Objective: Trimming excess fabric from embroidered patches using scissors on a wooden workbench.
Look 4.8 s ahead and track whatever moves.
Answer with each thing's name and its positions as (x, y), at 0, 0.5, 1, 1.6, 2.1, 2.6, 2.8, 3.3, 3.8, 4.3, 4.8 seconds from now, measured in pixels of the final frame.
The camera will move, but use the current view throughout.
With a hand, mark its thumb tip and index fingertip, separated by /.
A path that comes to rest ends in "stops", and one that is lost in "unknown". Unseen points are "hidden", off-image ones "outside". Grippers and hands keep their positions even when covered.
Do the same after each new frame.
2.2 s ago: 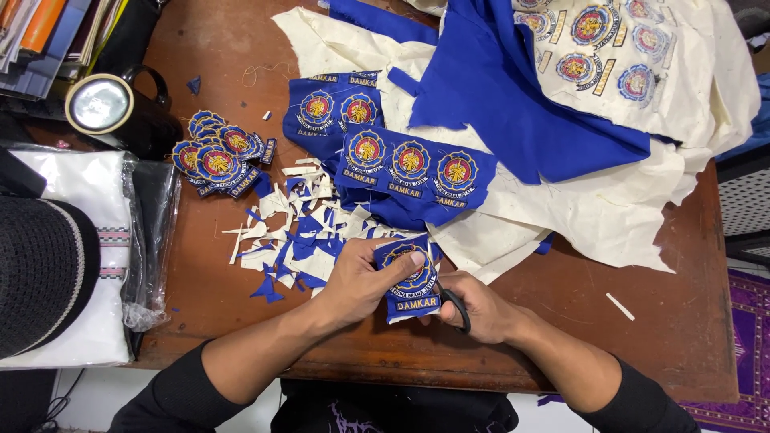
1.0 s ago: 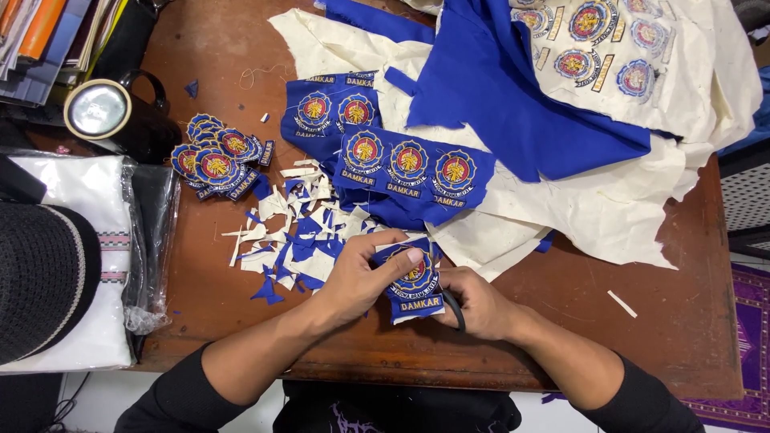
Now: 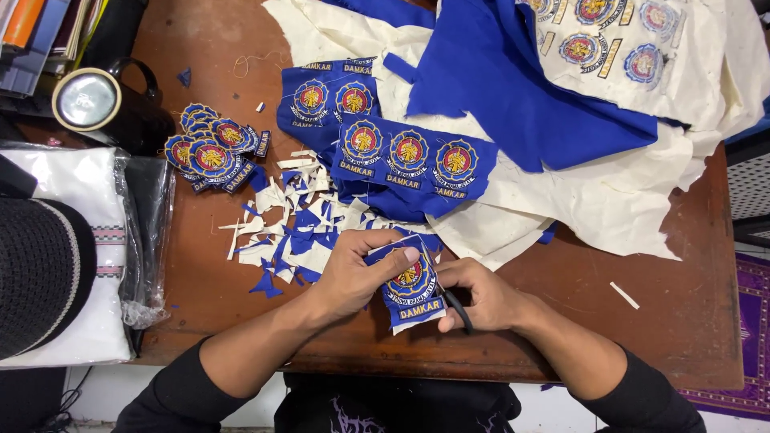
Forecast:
blue embroidered DAMKAR patch: (408, 281) (414, 281) (415, 278) (412, 274) (411, 272) (409, 269) (412, 272) (412, 270) (407, 264) (409, 274) (409, 275)
left hand: (416, 251)/(417, 266) (420, 256)/(417, 269) (417, 248)/(419, 263) (416, 245)/(420, 258) (414, 247)/(416, 258) (425, 247)/(424, 265) (424, 245)/(423, 259) (423, 245)/(419, 256) (421, 247)/(420, 247) (420, 251)/(417, 255) (421, 256)/(419, 259)
right hand: (430, 330)/(414, 307) (427, 317)/(420, 301) (425, 310)/(431, 303) (432, 306)/(437, 304) (424, 302)/(435, 300) (420, 302)/(430, 306) (422, 304)/(433, 307) (431, 297)/(441, 309) (429, 294)/(442, 307) (426, 307)/(436, 302) (429, 305)/(434, 301)

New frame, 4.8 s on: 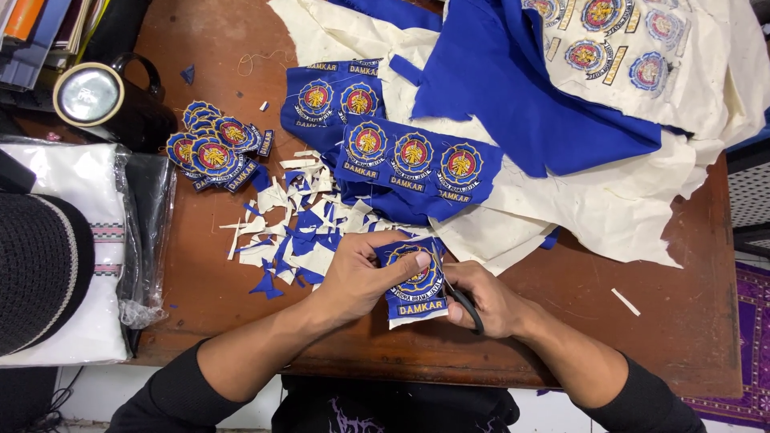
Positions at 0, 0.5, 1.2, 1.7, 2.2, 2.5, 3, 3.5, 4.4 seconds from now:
black-handled scissors: (454, 291) (452, 296) (452, 300) (454, 300) (454, 303) (453, 304) (452, 299) (448, 301) (454, 315)
left hand: (425, 259)/(423, 263) (427, 259)/(423, 264) (424, 257)/(422, 268) (425, 255)/(423, 268) (423, 255)/(423, 265) (426, 255)/(425, 266) (419, 256)/(419, 270) (421, 261)/(415, 276) (423, 259)/(422, 275)
right hand: (434, 310)/(438, 306) (426, 309)/(427, 297) (418, 312)/(423, 308) (421, 312)/(423, 307) (421, 312)/(424, 308) (421, 310)/(424, 306) (421, 313)/(430, 310) (415, 322)/(424, 309) (419, 323)/(424, 307)

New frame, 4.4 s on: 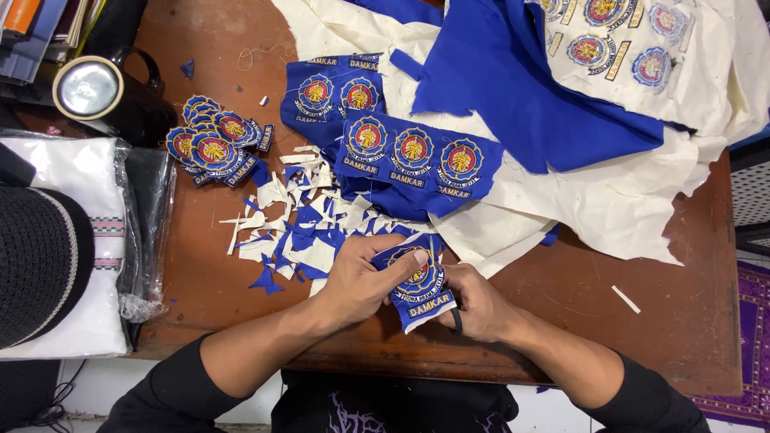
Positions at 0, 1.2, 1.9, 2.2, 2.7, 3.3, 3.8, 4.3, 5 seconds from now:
blue embroidered DAMKAR patch: (415, 279) (416, 279) (416, 279) (417, 279) (411, 272) (401, 253) (399, 237) (391, 241) (394, 245)
black-handled scissors: (454, 310) (453, 311) (452, 311) (450, 311) (450, 304) (439, 278) (442, 272) (436, 276) (438, 278)
left hand: (423, 254)/(422, 271) (420, 253)/(419, 270) (421, 253)/(418, 271) (420, 253)/(417, 271) (419, 250)/(416, 260) (418, 227)/(416, 234) (425, 239)/(419, 227) (420, 238)/(414, 248) (424, 245)/(419, 253)
right hand: (419, 318)/(424, 303) (415, 320)/(426, 305) (412, 316)/(426, 303) (409, 316)/(423, 305) (411, 309)/(423, 298) (419, 288)/(428, 305) (426, 277)/(429, 296) (418, 285)/(429, 303) (425, 292)/(438, 304)

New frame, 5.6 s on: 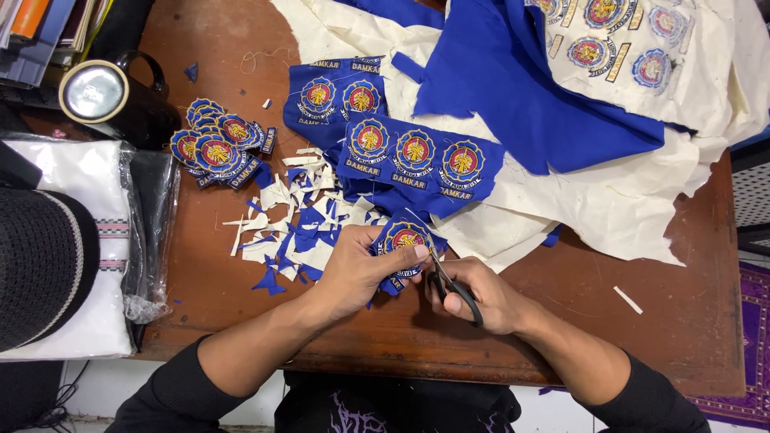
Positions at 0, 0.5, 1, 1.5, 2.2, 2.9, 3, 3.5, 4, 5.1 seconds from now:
blue embroidered DAMKAR patch: (399, 251) (401, 251) (401, 252) (402, 253) (403, 254) (401, 249) (401, 251) (406, 260) stops
left hand: (429, 251)/(424, 260) (428, 249)/(424, 260) (428, 249)/(423, 260) (430, 253)/(424, 262) (427, 252)/(423, 263) (416, 234)/(415, 241) (418, 235)/(415, 240) (419, 243)/(416, 250) (421, 245)/(417, 254) (429, 248)/(427, 254)

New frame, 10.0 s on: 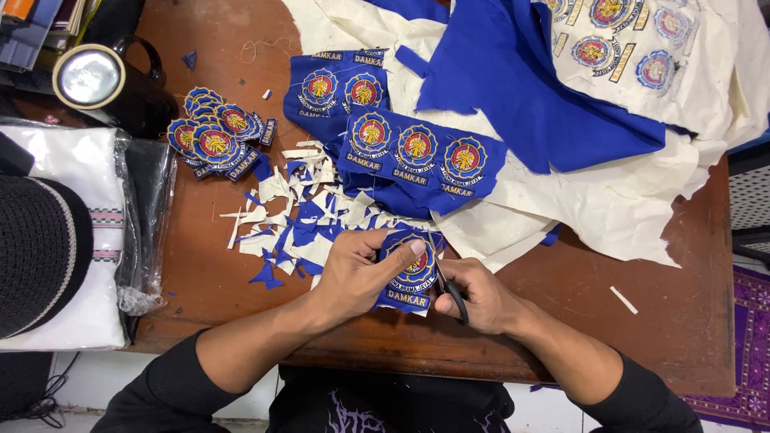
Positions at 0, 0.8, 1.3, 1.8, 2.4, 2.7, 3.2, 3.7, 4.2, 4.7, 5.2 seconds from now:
blue embroidered DAMKAR patch: (409, 269) (409, 272) (409, 271) (407, 262) (400, 253) (400, 259) (398, 258) (412, 238) (414, 226) (402, 242) (407, 232)
black-handled scissors: (443, 280) (444, 280) (444, 279) (444, 276) (440, 274) (440, 275) (441, 275) (446, 264) (447, 259) (440, 268) (447, 264)
left hand: (417, 247)/(420, 260) (420, 249)/(421, 260) (418, 246)/(421, 254) (419, 241)/(422, 243) (412, 232)/(410, 236) (412, 239)/(410, 241) (415, 238)/(414, 242) (425, 229)/(427, 229) (406, 224)/(421, 216) (423, 238)/(419, 232) (422, 236)/(407, 228)
right hand: (428, 300)/(428, 300) (435, 302)/(434, 303) (433, 299)/(433, 301) (433, 291)/(432, 299) (431, 289)/(443, 298) (432, 297)/(441, 301) (437, 296)/(441, 303) (442, 278)/(432, 299) (443, 268)/(428, 292) (426, 279)/(426, 292) (427, 283)/(439, 294)

